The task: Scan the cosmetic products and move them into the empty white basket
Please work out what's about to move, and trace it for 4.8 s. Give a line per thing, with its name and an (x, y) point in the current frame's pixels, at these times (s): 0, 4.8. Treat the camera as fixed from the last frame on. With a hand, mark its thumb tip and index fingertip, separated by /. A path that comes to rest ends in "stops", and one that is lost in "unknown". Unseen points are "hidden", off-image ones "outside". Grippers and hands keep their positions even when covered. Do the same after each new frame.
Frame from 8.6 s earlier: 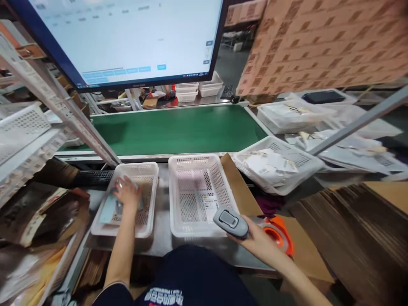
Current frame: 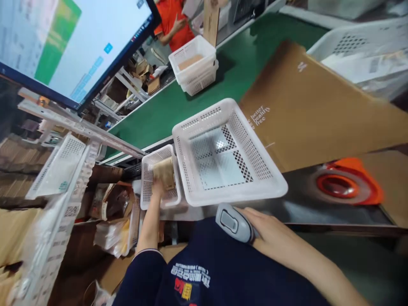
gray handheld barcode scanner: (234, 224) (185, 156)
right hand: (249, 234)/(225, 213) (186, 164)/(191, 161)

